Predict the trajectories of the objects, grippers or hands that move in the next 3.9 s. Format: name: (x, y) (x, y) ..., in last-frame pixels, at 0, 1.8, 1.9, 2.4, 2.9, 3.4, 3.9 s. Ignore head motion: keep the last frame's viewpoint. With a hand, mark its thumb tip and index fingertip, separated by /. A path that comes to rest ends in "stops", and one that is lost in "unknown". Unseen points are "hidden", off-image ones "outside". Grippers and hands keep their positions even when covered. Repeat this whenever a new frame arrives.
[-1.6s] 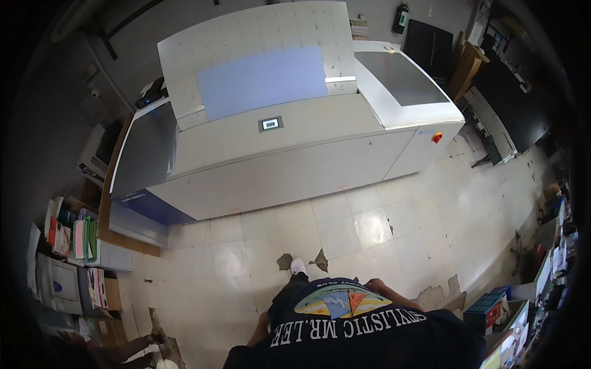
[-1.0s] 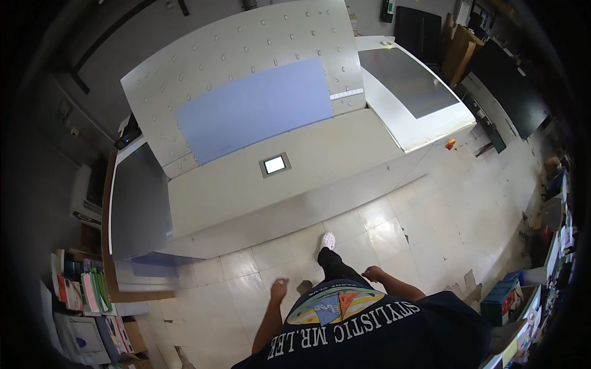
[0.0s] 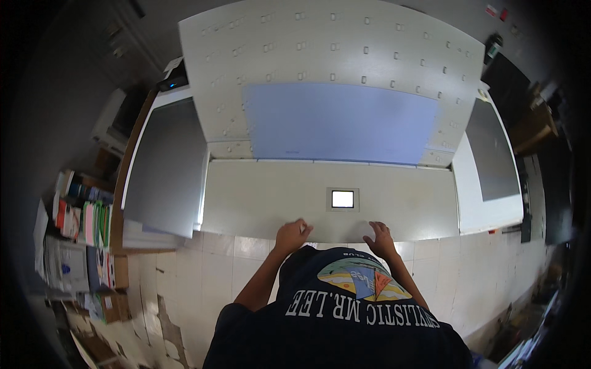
blue and silver printing plate: (340, 122) (352, 70) (352, 53) (479, 135) (534, 209) (556, 254) (564, 168)
left hand: (312, 229)/(304, 229) outside outside unknown
right hand: (365, 239)/(370, 222) (330, 223)/(345, 206) (329, 221)/(344, 205) (386, 218)/(389, 212) (458, 280)/(452, 270) (494, 294)/(494, 290) (536, 236)/(535, 233)

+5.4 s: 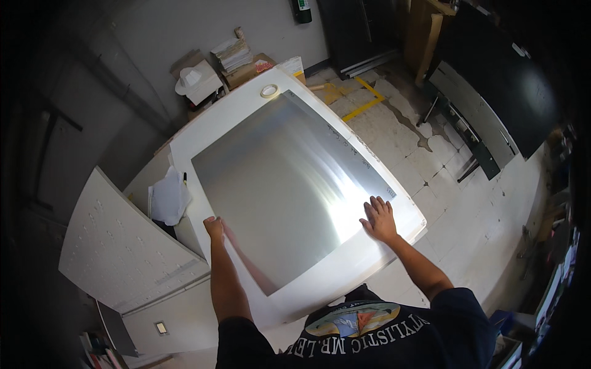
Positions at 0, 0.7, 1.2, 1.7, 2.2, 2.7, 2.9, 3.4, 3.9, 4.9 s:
blue and silver printing plate: (286, 189) (274, 208) stops
blue and silver printing plate: (115, 330) (115, 330) (115, 330) (115, 330) (115, 330) (118, 327) (120, 327) (118, 322) (113, 328) (80, 317)
left hand: (219, 218)/(214, 218) (247, 346)/(242, 348) outside outside outside (139, 348)/(141, 347) (142, 347)/(145, 347) (145, 344)/(147, 343) (129, 339)/(131, 340) (124, 345)/(126, 344)
right hand: (363, 219)/(368, 202) (368, 215)/(372, 200) (229, 344)/(221, 340) (210, 365)/(209, 361) (168, 362)/(169, 358) (145, 353)/(139, 347) (146, 351)/(139, 344) (145, 350)/(139, 342) (120, 343)/(120, 337) (69, 335)/(69, 331)

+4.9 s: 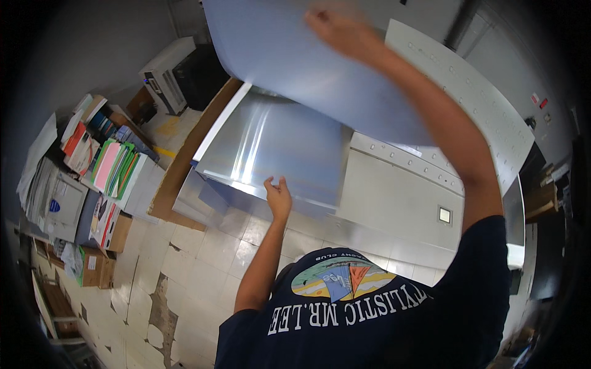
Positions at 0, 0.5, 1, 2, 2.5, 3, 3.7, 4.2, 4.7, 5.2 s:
blue and silver printing plate: (319, 60) (404, 87) (460, 129) (455, 131) (455, 134) (445, 149) (435, 159) stops
left hand: (283, 177)/(273, 178) (242, 35)/(234, 44) outside (420, 58)/(418, 61) (419, 76)/(417, 78) (404, 108)/(401, 111) (377, 146)/(370, 142) (388, 168)/(375, 158) (392, 169)/(378, 157) (395, 168)/(379, 156)

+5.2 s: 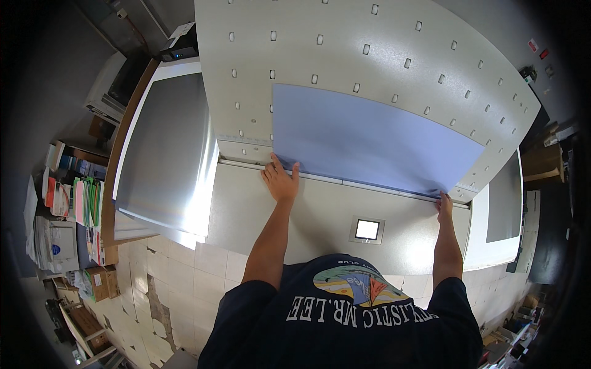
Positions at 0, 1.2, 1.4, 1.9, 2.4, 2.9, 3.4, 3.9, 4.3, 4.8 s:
blue and silver printing plate: (373, 138) (395, 152) stops
left hand: (298, 165)/(271, 154) (410, 127)/(418, 101) (408, 129)/(419, 107) (404, 156)/(414, 132) (353, 266)/(365, 258) (435, 266)/(441, 258) (483, 260)/(489, 249) (503, 247)/(504, 240) (514, 263)/(515, 258) (544, 253)/(545, 251)
right hand: (441, 191)/(443, 190) (352, 244)/(368, 232) (350, 242)/(366, 233) (352, 244)/(367, 237) (368, 271)/(378, 266) (420, 294)/(435, 283) (430, 325)/(429, 326) (425, 337)/(421, 336) (488, 297)/(487, 300) (511, 234)/(510, 230)

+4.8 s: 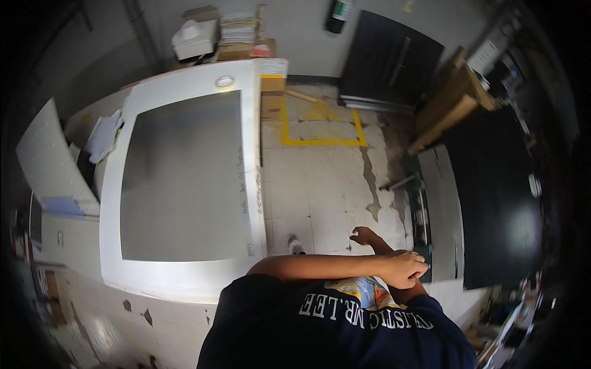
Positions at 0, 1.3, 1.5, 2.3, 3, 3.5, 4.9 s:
yellow-green marker pen: (120, 129) (120, 129) (121, 133) (201, 97) (219, 93) (221, 97) (204, 203)
left hand: (411, 279)/(415, 275) (217, 264)/(211, 279) (220, 263)/(215, 279) (225, 276)/(228, 284) (242, 263)/(241, 275) (241, 268)/(238, 281) (232, 287)/(233, 287)
right hand: (350, 238)/(353, 231) (132, 136)/(128, 130) (130, 135)/(125, 132) (216, 101)/(218, 99) (230, 96)/(233, 94) (233, 100)/(236, 98) (211, 215)/(212, 213)

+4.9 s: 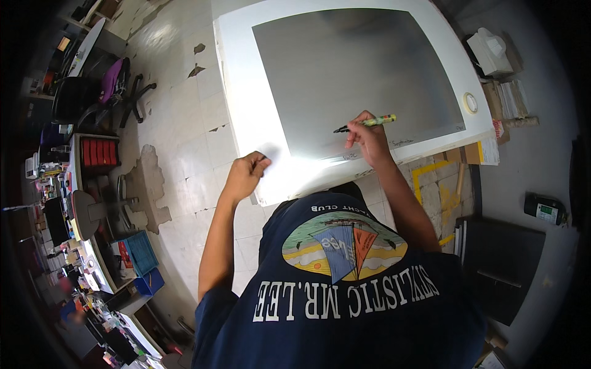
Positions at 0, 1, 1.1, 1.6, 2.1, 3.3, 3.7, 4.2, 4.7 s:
yellow-green marker pen: (367, 124) (311, 165) (311, 164) (312, 161) (315, 159) (320, 157) (321, 157) (366, 143) (362, 146)
left hand: (267, 165)/(265, 165) (294, 154)/(288, 137) stops
right hand: (345, 127)/(347, 127) (303, 166)/(305, 160) (303, 167)/(305, 161) (305, 164)/(307, 159) (306, 163)/(308, 158) (310, 161)/(313, 157) (313, 160)/(316, 157) (353, 144)/(356, 142) (350, 149)/(353, 145)

